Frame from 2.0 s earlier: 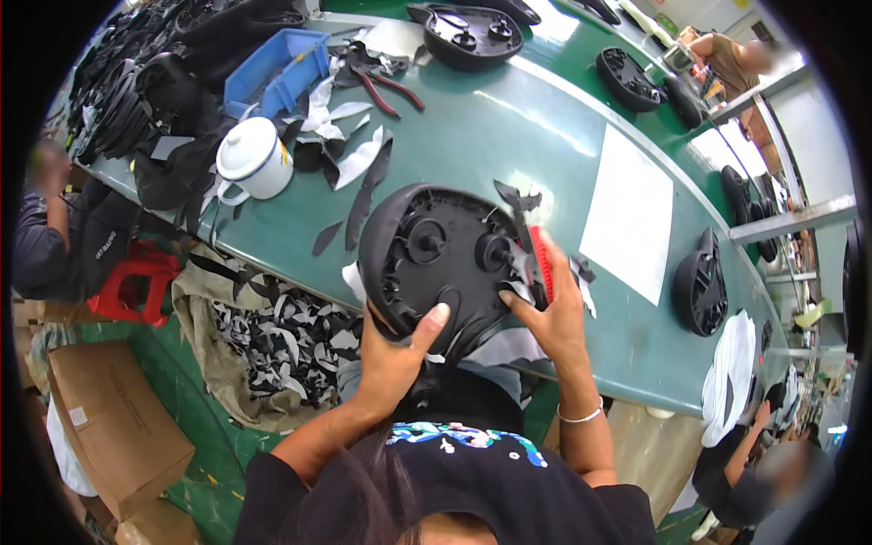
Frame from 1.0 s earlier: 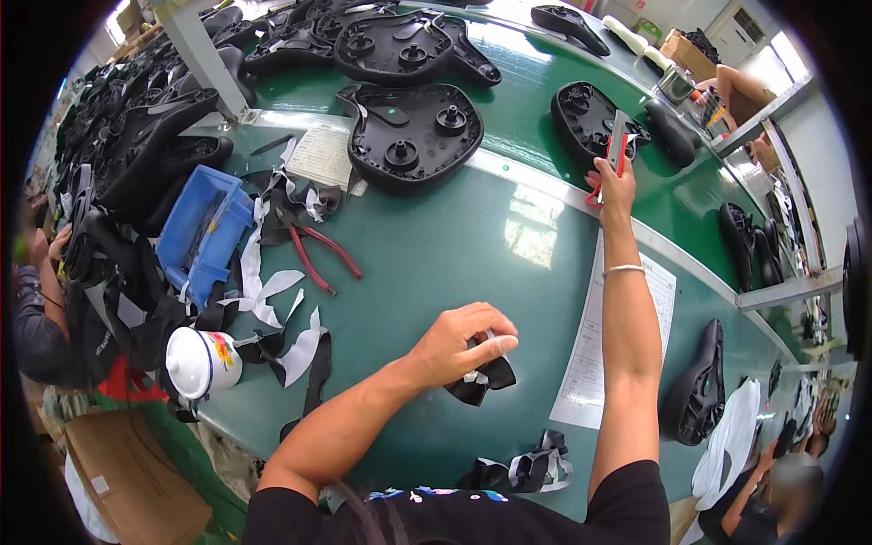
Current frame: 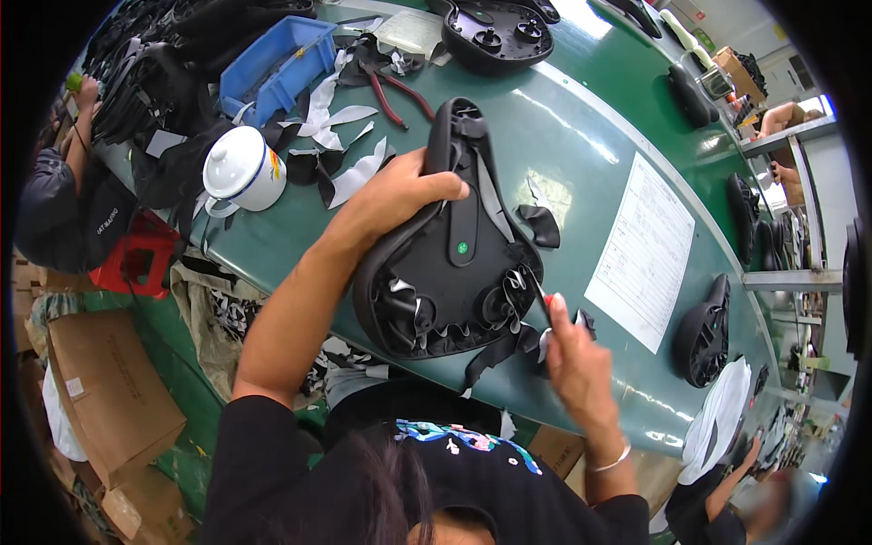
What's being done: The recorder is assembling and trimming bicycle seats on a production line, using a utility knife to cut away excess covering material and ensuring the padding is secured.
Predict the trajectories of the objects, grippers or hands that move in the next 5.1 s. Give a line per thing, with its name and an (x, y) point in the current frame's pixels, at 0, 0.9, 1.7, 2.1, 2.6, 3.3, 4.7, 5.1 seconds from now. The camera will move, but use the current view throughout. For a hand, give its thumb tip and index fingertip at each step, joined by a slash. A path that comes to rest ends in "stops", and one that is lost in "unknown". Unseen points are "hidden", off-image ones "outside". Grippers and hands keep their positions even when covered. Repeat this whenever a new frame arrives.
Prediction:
red utility knife: (546, 302) (556, 261) (550, 295) (560, 251) (569, 325) (549, 388) (681, 106) (701, 155)
black bicycle seat with green sticker: (450, 252) (433, 282) (452, 271) (477, 279) (481, 343) (415, 3) stops
black bicycle seat: (691, 95) (691, 95) (691, 95) (691, 95) (691, 95) (691, 95) (627, 46) (558, 159)
black and grey strip of seat covering: hidden (522, 270) hidden hidden (459, 235) (401, 92) (512, 163) hidden
left hand: (465, 192)/(457, 185) (509, 276)/(506, 245) (497, 208)/(492, 192) (419, 176)/(453, 198) (445, 215)/(426, 194) (394, 104)/(375, 66) (509, 128)/(498, 130) (516, 114)/(508, 114)
right hand: (551, 339)/(554, 293) (536, 296)/(571, 245) (546, 318)/(560, 270) (584, 275)/(563, 236) (587, 355)/(576, 311) (536, 409)/(567, 376) (655, 94)/(656, 87) (677, 157)/(688, 154)

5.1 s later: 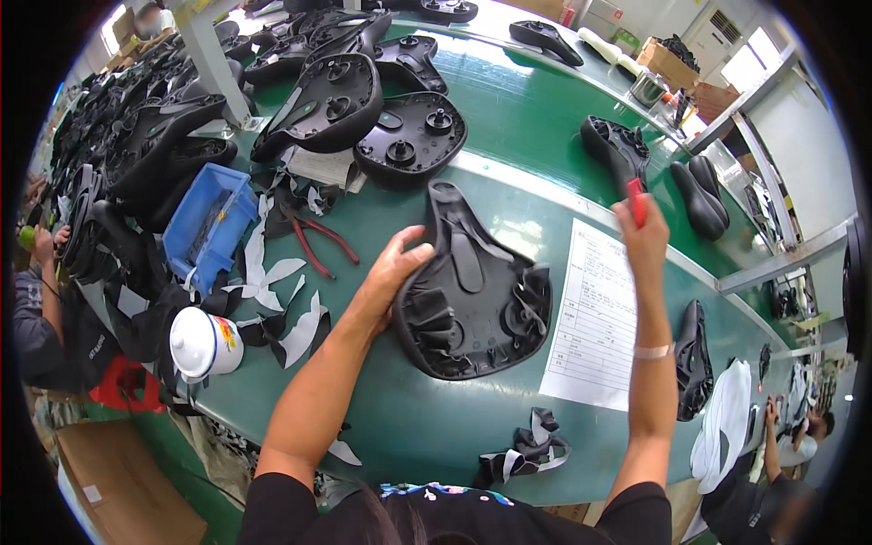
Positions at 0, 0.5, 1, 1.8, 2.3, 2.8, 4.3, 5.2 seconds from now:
red utility knife: (636, 202) (627, 235) (520, 388) (514, 457) (497, 381) (493, 420) (532, 425) (593, 422)
black bicycle seat: (470, 293) (475, 299) (389, 398) (372, 442) (370, 481) (388, 453) (436, 458) (444, 462)
black bicycle seat: (616, 153) (604, 190) (590, 257) stops
left hand: (425, 245)/(426, 229) (451, 273)/(436, 232) (392, 335)/(401, 312) (334, 390)/(334, 367) (415, 414)/(400, 385) (399, 365)/(406, 377) (431, 389)/(412, 377) (440, 400)/(426, 378)
right hand: (611, 214)/(622, 205) (614, 245)/(628, 242) (526, 407)/(523, 380) (504, 468)/(513, 440) (480, 406)/(504, 360) (510, 448)/(497, 417) (557, 446)/(541, 414) (571, 429)/(589, 412)

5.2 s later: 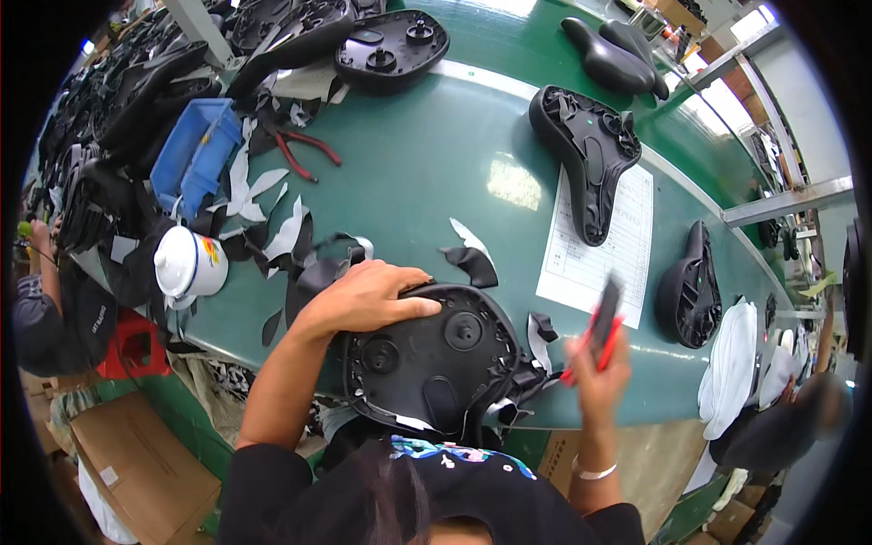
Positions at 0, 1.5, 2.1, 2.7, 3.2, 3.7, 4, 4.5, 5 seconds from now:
red utility knife: (601, 331) (522, 289) (511, 366) (454, 376) (492, 317) (517, 353) (452, 293) (517, 290) (480, 322)
black bicycle seat with green sticker: (608, 59) (392, 274) (375, 324) (371, 337) (379, 333) (394, 355) (398, 350) (375, 328) (370, 318)
black and grey strip of seat covering: hidden hidden hidden hidden hidden hidden hidden (462, 330) (405, 262)
left hand: (430, 296)/(416, 276) (403, 194)/(410, 186) (335, 254)/(338, 244) (392, 278)/(369, 234) (390, 269)/(380, 257) (380, 290)/(368, 281) (382, 289)/(369, 281) (448, 312)/(449, 290) (403, 248)/(388, 248)
right hand: (578, 337)/(596, 320) (545, 311)/(530, 267) (508, 383)/(524, 337) (469, 396)/(450, 339) (514, 342)/(467, 304) (496, 383)/(509, 332) (459, 324)/(454, 277) (484, 333)/(492, 285) (505, 347)/(486, 305)

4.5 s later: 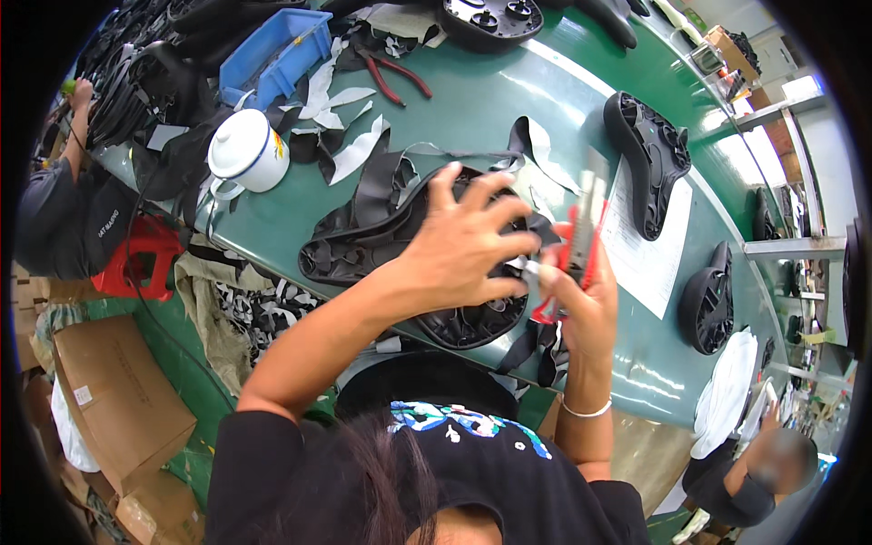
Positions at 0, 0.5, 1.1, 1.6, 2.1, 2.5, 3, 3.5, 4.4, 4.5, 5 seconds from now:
red utility knife: (583, 238) (542, 265) (553, 288) (563, 349) (687, 248) (636, 32) (627, 16) (617, 87) (552, 278) (537, 308) (598, 207)
black bicycle seat with green sticker: (429, 259) (429, 247) (456, 304) (471, 321) (468, 48) outside hidden hidden hidden hidden hidden
black bicycle seat: (608, 19) (608, 19) (608, 19) (608, 19) (608, 19) (608, 19) outside outside (465, 235) (452, 250) (442, 268)
black and grey strip of seat covering: (526, 267) (489, 191) (361, 198) (499, 195) (380, 13) (533, 140) (525, 140) hidden hidden hidden hidden
left hand: (515, 249)/(521, 228) (490, 178)/(475, 176) (312, 120)/(320, 161) (423, 67)/(418, 121) (436, 64)/(442, 79) (546, 164)/(518, 159) (536, 155)/(520, 157) (580, 140)/(546, 61) (455, 164)/(451, 170) (433, 175)/(430, 182) (392, 231)/(360, 206)
right hand: (549, 271)/(560, 232) (558, 294)/(552, 247) (575, 314)/(550, 277) (556, 376)/(567, 335) (660, 249)/(682, 233) (621, 24)/(625, 24) (614, 6)/(622, 7) (610, 104)/(620, 76) (555, 319)/(554, 272) (536, 340)/(546, 293) (564, 228)/(584, 192)

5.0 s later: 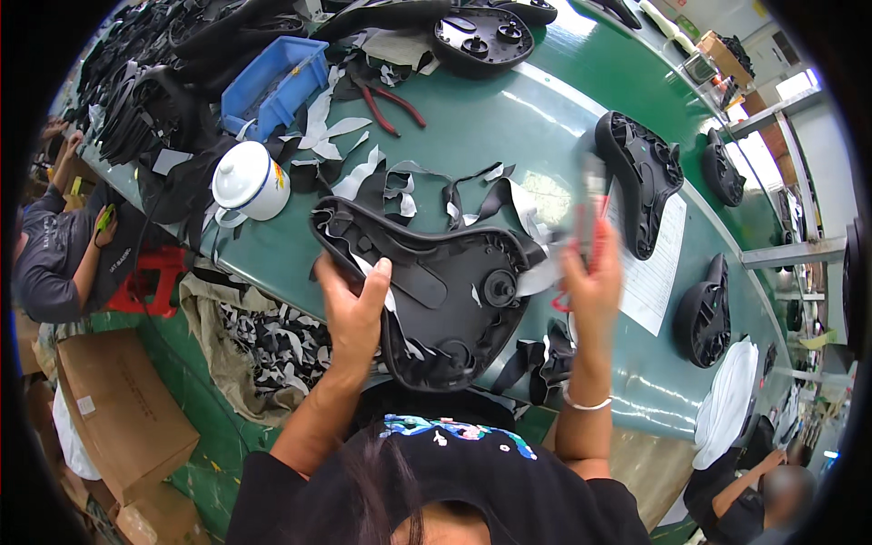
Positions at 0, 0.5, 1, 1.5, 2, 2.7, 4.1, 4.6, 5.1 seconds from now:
red utility knife: (590, 229) (554, 297) (542, 280) (542, 240) (551, 307) (544, 384) (545, 311) (659, 113) (665, 105)
black bicycle seat with green sticker: (388, 15) (388, 15) (388, 15) (388, 15) (388, 15) (388, 15) (388, 15) (388, 15) outside
black bicycle seat: (439, 293) (442, 294) (448, 281) (465, 292) (458, 322) (463, 323) (463, 285) outside outside
black bicycle seat with green sticker: (722, 169) (722, 169) (722, 169) (722, 169) (722, 169) (722, 169) (722, 169) (639, 74) (638, 53)
black and grey strip of seat covering: (542, 270) (506, 243) (479, 225) (372, 217) (471, 250) (304, 129) hidden hidden hidden
left hand: (389, 258)/(359, 234) (517, 259)/(499, 254) (511, 222)/(496, 218) (397, 181)/(447, 215) (436, 244)/(431, 220) (360, 152)/(352, 147) (454, 211)/(426, 211) (501, 122)/(482, 111) outside
right hand: (557, 251)/(576, 215) (560, 316)/(563, 271) (546, 307)/(554, 258) (577, 258)/(552, 224) (574, 337)/(558, 292) (534, 398)/(563, 355) (538, 327)/(545, 298) (657, 100)/(660, 105) (658, 93)/(656, 97)

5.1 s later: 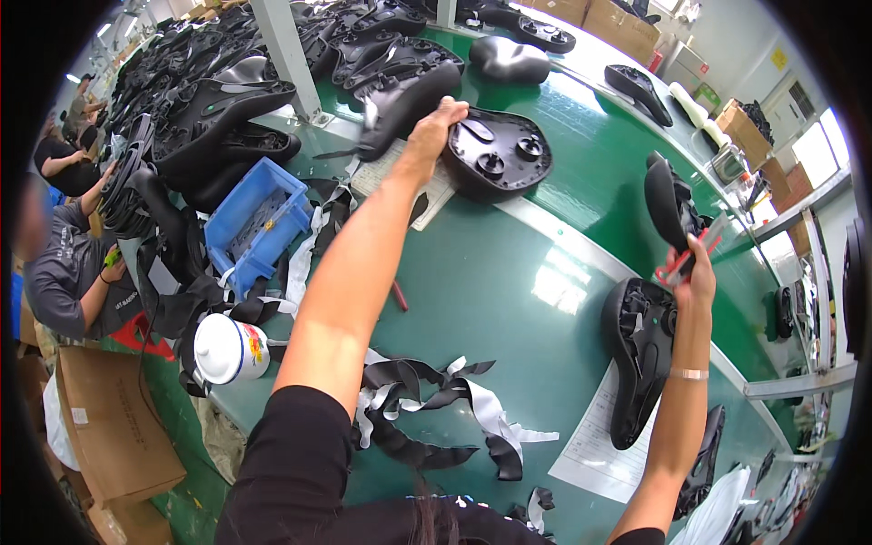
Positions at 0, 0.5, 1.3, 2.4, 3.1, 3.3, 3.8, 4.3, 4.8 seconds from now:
red utility knife: (692, 249) (515, 475) (508, 498) (510, 483) (497, 520) (519, 531) (513, 473) (522, 487) (512, 487)
black bicycle seat with green sticker: (406, 109) (398, 128) hidden hidden hidden hidden hidden hidden hidden
black bicycle seat with green sticker: (673, 204) (468, 451) (417, 518) outside outside outside outside outside outside
left hand: (436, 95)/(459, 109) (448, 347)/(456, 333) (439, 406)/(437, 394) (484, 461)/(465, 452) (443, 438)/(424, 424) (433, 442)/(416, 426) (432, 436)/(412, 420) (470, 482)/(476, 468) (466, 487)/(442, 479)
right hand: (687, 236)/(684, 239) (508, 485)/(508, 465) (500, 522)/(517, 498) (519, 497)/(517, 476) (494, 542)/(503, 513) (498, 540)/(528, 513) (493, 484)/(513, 459) (487, 510)/(511, 477) (514, 509)/(517, 486)

